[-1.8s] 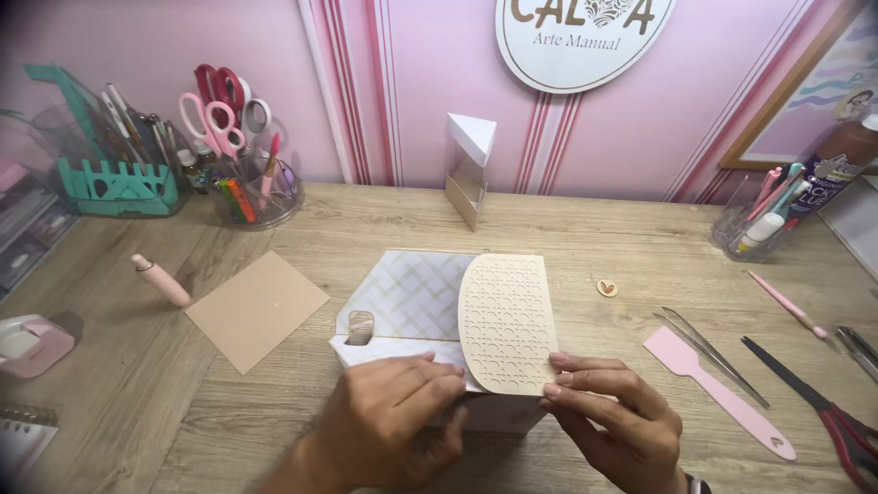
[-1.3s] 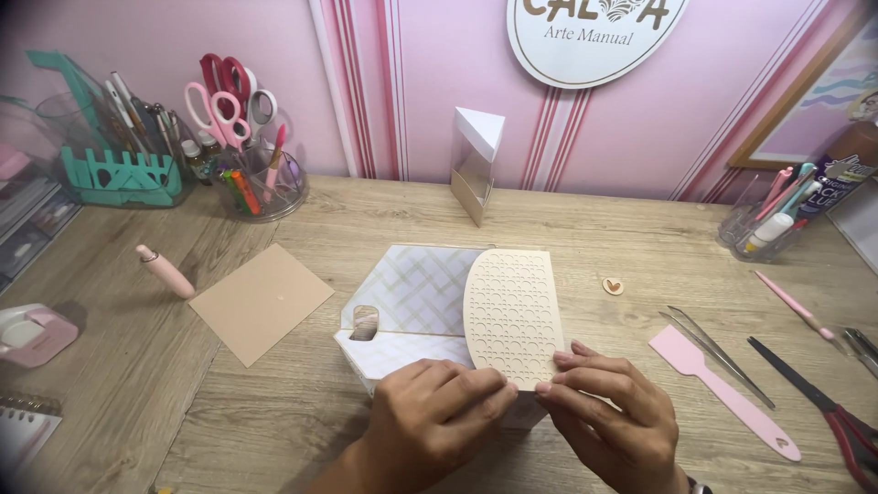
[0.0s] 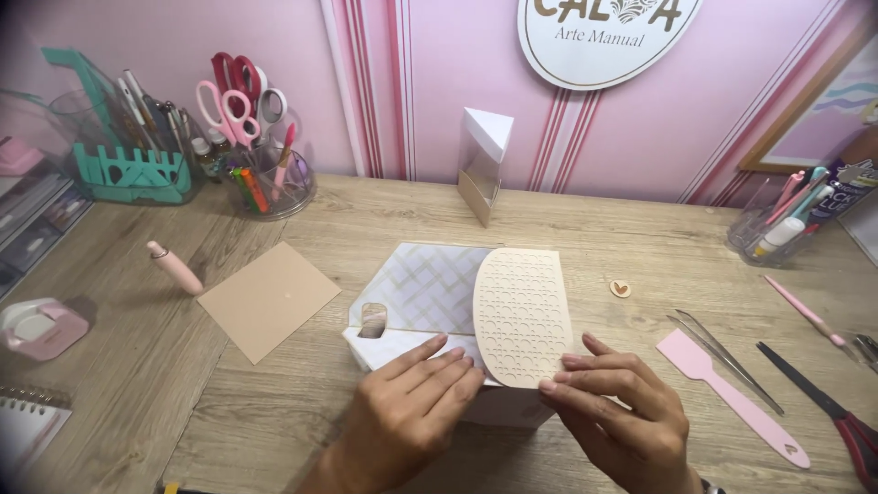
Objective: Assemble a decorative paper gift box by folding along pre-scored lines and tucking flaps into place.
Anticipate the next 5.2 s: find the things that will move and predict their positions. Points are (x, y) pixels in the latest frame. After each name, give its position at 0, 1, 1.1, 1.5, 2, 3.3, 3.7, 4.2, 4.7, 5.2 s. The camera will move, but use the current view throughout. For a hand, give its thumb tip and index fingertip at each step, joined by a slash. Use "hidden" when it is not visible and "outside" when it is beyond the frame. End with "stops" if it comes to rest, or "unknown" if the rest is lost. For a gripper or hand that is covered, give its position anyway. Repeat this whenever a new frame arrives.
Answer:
decorative paper gift box with handle: (472, 329) (471, 335) (472, 335) (478, 332) (511, 329) (478, 331) (477, 330) (485, 335) (462, 342) (439, 351)
left hand: (459, 379)/(478, 375) (397, 380)/(396, 341) (375, 385)/(357, 306) (363, 336)/(365, 334) (375, 360)/(381, 338) (504, 410)/(519, 390) (504, 416)/(522, 389) (493, 434)/(529, 404) (581, 457)/(538, 422) (458, 465)/(428, 463)
right hand: (550, 397)/(548, 388) (557, 392)/(560, 382) (555, 392)/(558, 381) (601, 387)/(617, 339) (625, 362)/(658, 294) (571, 399)/(590, 368) (574, 409)/(592, 377) (598, 412)/(595, 385) (551, 357)/(540, 323) (560, 367)/(551, 343)

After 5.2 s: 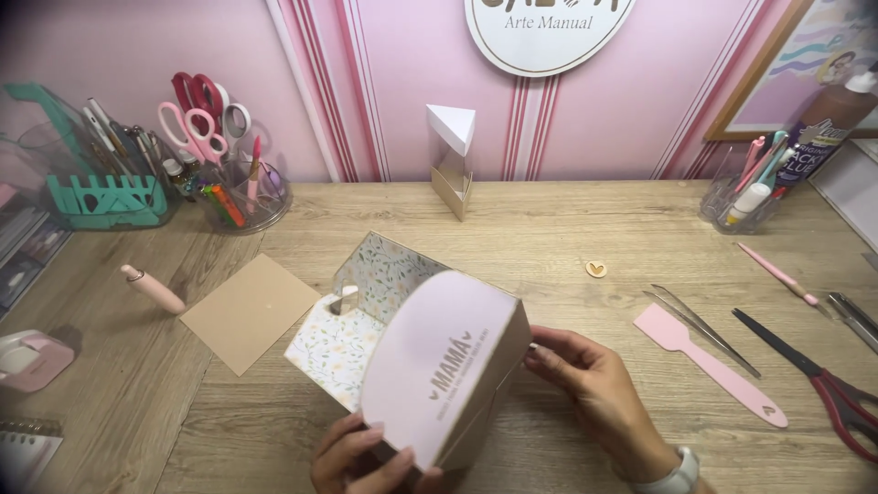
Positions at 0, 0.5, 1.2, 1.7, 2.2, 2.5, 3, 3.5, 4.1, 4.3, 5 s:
decorative paper gift box with handle: (416, 350) (419, 341) (439, 329) (456, 316) (491, 341) (509, 353) (527, 357) (540, 354) (523, 336) (515, 331) (502, 329)
left hand: (438, 459)/(408, 459) (370, 443)/(359, 442) (400, 450)/(392, 431) (448, 425)/(409, 411) (391, 401)/(371, 385) (384, 384)/(373, 372) (397, 388)/(392, 385) (404, 387)/(390, 381) (403, 389)/(376, 344) (510, 472)/(361, 334) (511, 486)/(345, 342)
right hand: (537, 354)/(529, 330) (548, 341)/(552, 322) (572, 327)/(575, 315) (591, 317)/(594, 307) (624, 338)/(636, 326) (642, 346)/(657, 337) (656, 347)/(671, 342) (675, 347)/(681, 328) (650, 333)/(665, 324) (640, 332)/(654, 323) (558, 448)/(647, 312)

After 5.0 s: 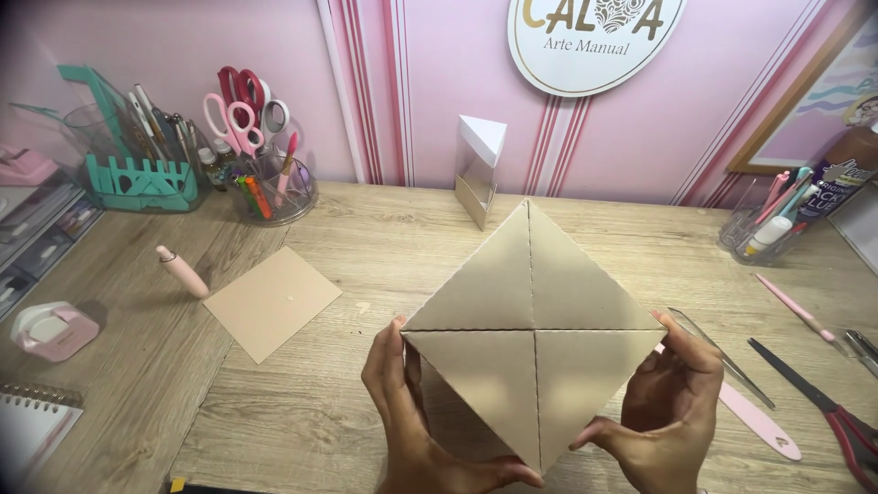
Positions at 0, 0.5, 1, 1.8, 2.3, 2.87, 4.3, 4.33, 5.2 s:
decorative paper gift box with handle: (532, 332) (531, 341) (549, 344) (547, 341) (545, 339) (508, 292) (520, 394) (521, 394) (512, 386)
left hand: (537, 485)/(382, 331) (410, 372)/(394, 342) (430, 384)/(405, 356) (533, 475)/(398, 343) outside/(389, 340) (495, 472)/(463, 400) (417, 411)/(413, 406) (417, 410)/(412, 407) (414, 406)/(413, 350)
right hand: (578, 454)/(674, 328) (581, 461)/(685, 340) (574, 460)/(701, 347) (588, 463)/(698, 344) (587, 456)/(690, 343) (666, 350)/(625, 343) (608, 411)/(613, 414) (610, 409)/(617, 418) (597, 378)/(597, 390)

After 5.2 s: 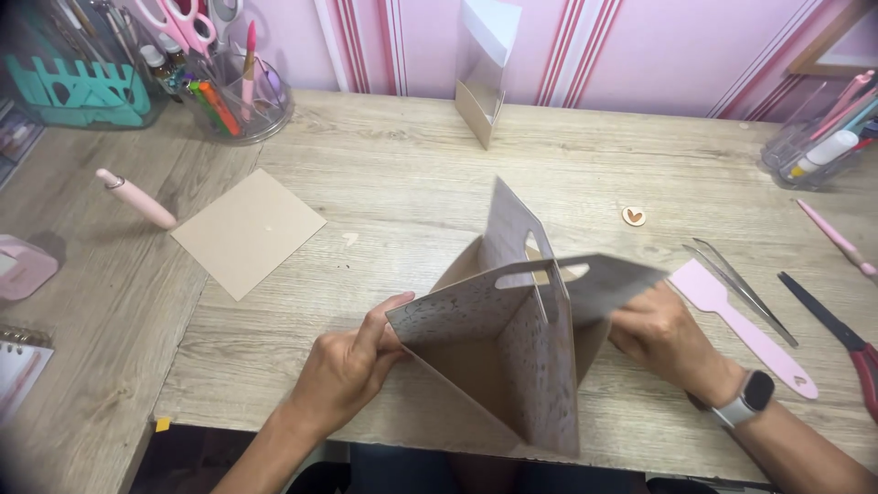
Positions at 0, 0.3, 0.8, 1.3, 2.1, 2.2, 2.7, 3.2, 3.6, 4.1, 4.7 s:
decorative paper gift box with handle: (514, 327) (517, 311) (512, 322) (510, 311) (510, 306) (512, 304) (510, 299) (512, 299) (515, 284) (521, 224) (522, 225)
left hand: (406, 349)/(403, 291) (360, 334)/(373, 322) (399, 322)/(399, 316) (391, 322)/(393, 316) (405, 388)/(352, 254) (464, 425)/(353, 289) (504, 428)/(380, 302) (502, 430)/(391, 310) (505, 418)/(400, 290) (511, 341)/(412, 224) (512, 341)/(413, 222)
right hand: (608, 317)/(607, 330) (643, 340)/(629, 357) (601, 370)/(612, 376) (597, 340)/(610, 356) (586, 387)/(598, 292) (550, 427)/(608, 295) (514, 410)/(619, 299) (507, 398)/(624, 304) (508, 397)/(626, 287) (515, 334)/(631, 220) (520, 328)/(621, 219)

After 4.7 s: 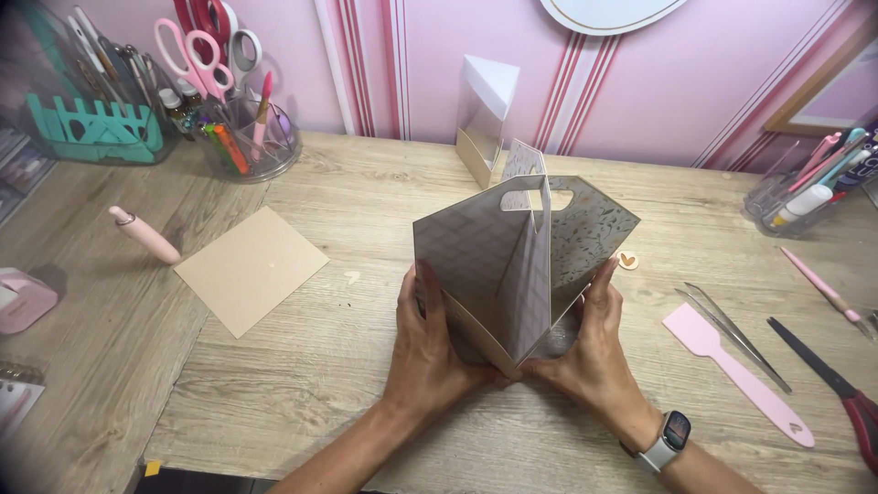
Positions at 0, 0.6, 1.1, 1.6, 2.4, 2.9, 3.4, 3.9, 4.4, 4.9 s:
left hand: (513, 383)/(418, 265) (513, 381)/(419, 263) (514, 382)/(418, 263) (514, 382)/(417, 263) (511, 376)/(413, 259) (501, 343)/(481, 298) (583, 319)/(551, 326) (584, 295)/(548, 317) (576, 300)/(553, 318) (547, 309)/(548, 253)
right hand: (520, 368)/(616, 264) (521, 369)/(614, 266) (520, 368)/(617, 265) (516, 371)/(619, 264) (513, 369)/(623, 261) (557, 381)/(575, 359) (552, 344)/(557, 356) (536, 358)/(540, 365) (547, 381)/(555, 374) (526, 393)/(533, 387)

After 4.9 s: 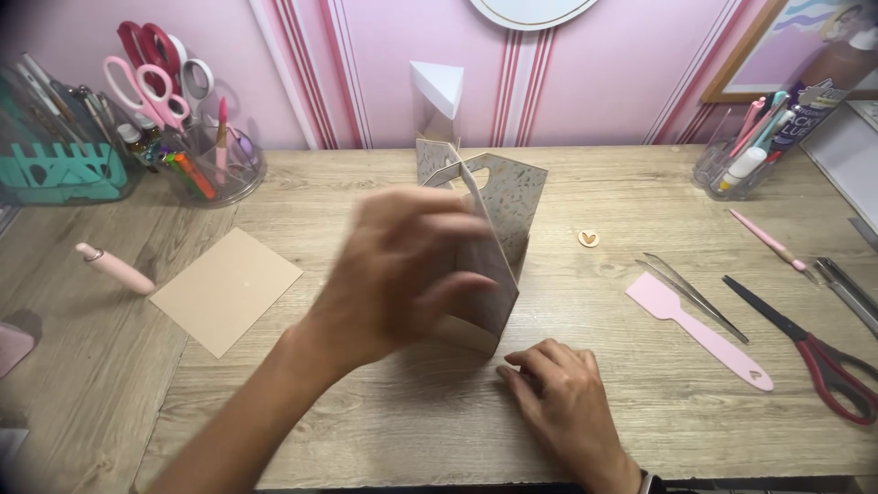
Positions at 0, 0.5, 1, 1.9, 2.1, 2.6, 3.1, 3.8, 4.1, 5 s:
left hand: (491, 285)/(483, 233) (376, 336)/(388, 304) (379, 316)/(374, 282) (368, 315)/(369, 278) (374, 313)/(373, 297) (430, 367)/(360, 271) (393, 331)/(394, 317) (469, 382)/(358, 284) (476, 363)/(365, 271) (477, 359)/(364, 271)
right hand: (500, 373)/(507, 367) (520, 340)/(529, 340) (543, 307)/(548, 306) (538, 279)/(541, 282) (538, 286)/(542, 287) (536, 314)/(543, 289) (545, 314)/(538, 243) (518, 316)/(529, 256) (489, 352)/(569, 234) (486, 353)/(566, 234)

